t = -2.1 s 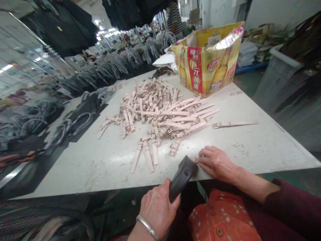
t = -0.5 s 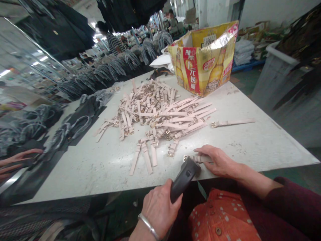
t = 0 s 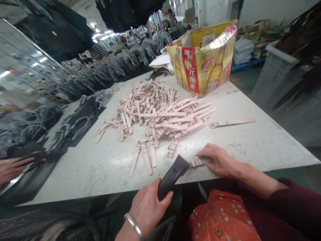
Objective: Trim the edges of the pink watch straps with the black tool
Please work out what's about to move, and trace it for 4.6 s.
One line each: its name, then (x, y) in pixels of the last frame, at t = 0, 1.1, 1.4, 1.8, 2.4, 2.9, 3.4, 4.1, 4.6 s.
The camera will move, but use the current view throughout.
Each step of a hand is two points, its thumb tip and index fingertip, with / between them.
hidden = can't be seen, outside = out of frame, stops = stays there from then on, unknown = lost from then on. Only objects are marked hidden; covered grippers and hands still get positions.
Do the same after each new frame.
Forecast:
black electric trimmer: (173, 176) (175, 186) (178, 188) (180, 188) (178, 188) (181, 175) (163, 188) (166, 193) (172, 188)
pink buckled watch strap: (201, 161) (201, 172) (204, 177) (204, 174) (205, 174) (202, 173) (235, 133) stops
pink buckled watch strap: (174, 147) (174, 147) (174, 147) (174, 147) (174, 147) (174, 147) (174, 147) (186, 154) (196, 161)
left hand: (169, 191)/(164, 190) (170, 203)/(167, 201) (171, 209)/(168, 207) (174, 206)/(171, 205) (171, 207)/(169, 208) (178, 193)/(174, 195) (162, 206)/(161, 207) (164, 214)/(162, 212) (170, 207)/(167, 205)
right hand: (210, 164)/(196, 158) (207, 173)/(207, 174) (208, 175)/(209, 179) (212, 175)/(211, 180) (210, 175)/(212, 180) (210, 170)/(208, 171) (197, 139)/(191, 139) unknown

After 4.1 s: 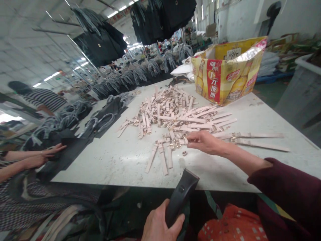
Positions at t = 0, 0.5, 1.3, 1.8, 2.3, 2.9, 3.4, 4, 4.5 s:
black electric trimmer: (181, 194) (188, 191) (190, 176) (194, 177) (195, 178) (194, 178) (194, 185) (196, 176) (196, 172)
pink buckled watch strap: (203, 160) (213, 168) (212, 171) (213, 170) (214, 172) (219, 171) stops
left hand: (179, 214)/(176, 213) (185, 209)/(182, 207) (188, 190)/(183, 193) (191, 193)/(185, 193) (194, 195)/(187, 194) (192, 195)/(186, 194) (192, 201)/(187, 200) (194, 191)/(189, 194) (195, 186)/(189, 189)

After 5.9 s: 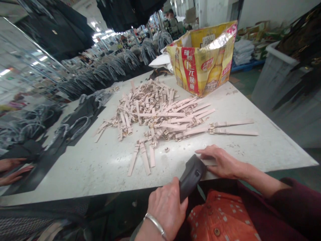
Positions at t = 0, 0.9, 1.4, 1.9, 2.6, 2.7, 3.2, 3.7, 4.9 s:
black electric trimmer: (191, 175) (191, 172) (178, 173) (173, 168) (165, 179) (170, 178) (179, 167) (178, 168) (180, 180)
pink buckled watch strap: (208, 161) (207, 157) (204, 162) (201, 163) (192, 166) (194, 164) (197, 159) (202, 157) (206, 163)
left hand: (182, 195)/(179, 191) (184, 190)/(178, 188) (174, 189)/(169, 189) (171, 183)/(167, 183) (164, 195)/(161, 194) (169, 195)/(165, 194) (177, 182)/(172, 183) (176, 182)/(172, 183) (174, 199)/(169, 198)
right hand: (209, 168)/(197, 154) (205, 166)/(198, 154) (206, 165)/(199, 155) (203, 166)/(201, 162) (198, 168)/(189, 164) (199, 167)/(193, 164) (201, 162)/(196, 159) (206, 160)/(205, 160) (208, 167)/(200, 155)

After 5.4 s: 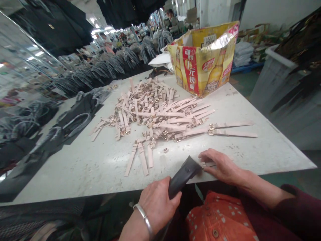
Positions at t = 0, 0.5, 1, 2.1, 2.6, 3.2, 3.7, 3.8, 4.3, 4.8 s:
black electric trimmer: (183, 175) (181, 178) (174, 175) (172, 184) (180, 182) (180, 178) (172, 176) (175, 180) (181, 176) (182, 169)
pink buckled watch strap: (208, 164) (208, 164) (213, 149) (229, 134) stops
left hand: (178, 191)/(173, 191) (176, 193)/(171, 193) (171, 192)/(167, 192) (168, 203)/(166, 200) (174, 199)/(169, 198) (172, 194)/(167, 194) (168, 191)/(163, 190) (168, 196)/(163, 195) (174, 192)/(169, 192) (175, 183)/(170, 183)
right hand: (208, 169)/(202, 160) (208, 169)/(201, 157) (219, 150)/(213, 144) (198, 163)/(188, 159) (198, 169)/(193, 167) (203, 165)/(194, 165) (203, 162)/(196, 164) stops

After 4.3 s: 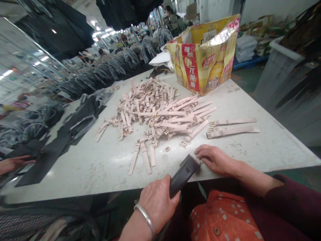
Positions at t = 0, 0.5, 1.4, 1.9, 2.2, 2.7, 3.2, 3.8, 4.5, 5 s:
black electric trimmer: (183, 174) (183, 167) (174, 173) (173, 169) (172, 176) (177, 176) (177, 176) (178, 176) (176, 170) (185, 177)
pink buckled watch strap: (199, 161) (200, 157) (196, 162) (194, 165) (196, 163) (198, 165) (197, 166) (197, 162) (200, 162) (207, 161)
left hand: (176, 190)/(171, 190) (177, 181)/(172, 181) (171, 188)/(166, 187) (170, 185)/(167, 186) (169, 193)/(165, 193) (172, 195)/(168, 191) (172, 193)/(169, 191) (172, 193)/(168, 193) (172, 185)/(168, 185) (178, 193)/(172, 192)
right hand: (205, 160)/(198, 163) (206, 159)/(198, 163) (199, 161)/(194, 161) (199, 165)/(195, 163) (201, 160)/(202, 163) (201, 165)/(198, 165) (199, 166)/(201, 168) (198, 161)/(198, 162) (203, 165)/(199, 161) (206, 166)/(200, 157)

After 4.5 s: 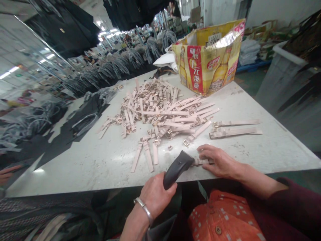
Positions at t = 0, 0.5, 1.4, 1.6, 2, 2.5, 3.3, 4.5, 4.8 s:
black electric trimmer: (178, 168) (187, 175) (191, 172) (180, 172) (192, 168) (168, 174) (172, 178) (171, 183) (175, 181)
pink buckled watch strap: (203, 161) (210, 159) (214, 159) (211, 159) (214, 157) (226, 139) (242, 137) stops
pink buckled watch strap: (198, 133) (198, 133) (198, 133) (198, 133) (198, 133) (198, 133) (191, 144) (198, 161) (199, 158)
left hand: (173, 183)/(169, 183) (180, 191)/(174, 190) (182, 186)/(177, 185) (174, 187)/(168, 188) (183, 183)/(179, 182) (165, 187)/(161, 187) (167, 193)/(164, 193) (167, 200)/(164, 200) (170, 200)/(167, 200)
right hand: (205, 165)/(201, 161) (208, 166)/(202, 157) (211, 164)/(201, 150) (212, 164)/(201, 150) (209, 164)/(201, 150) (233, 142)/(226, 136) (193, 145)/(192, 145) (201, 163)/(200, 163) (198, 161)/(197, 159)

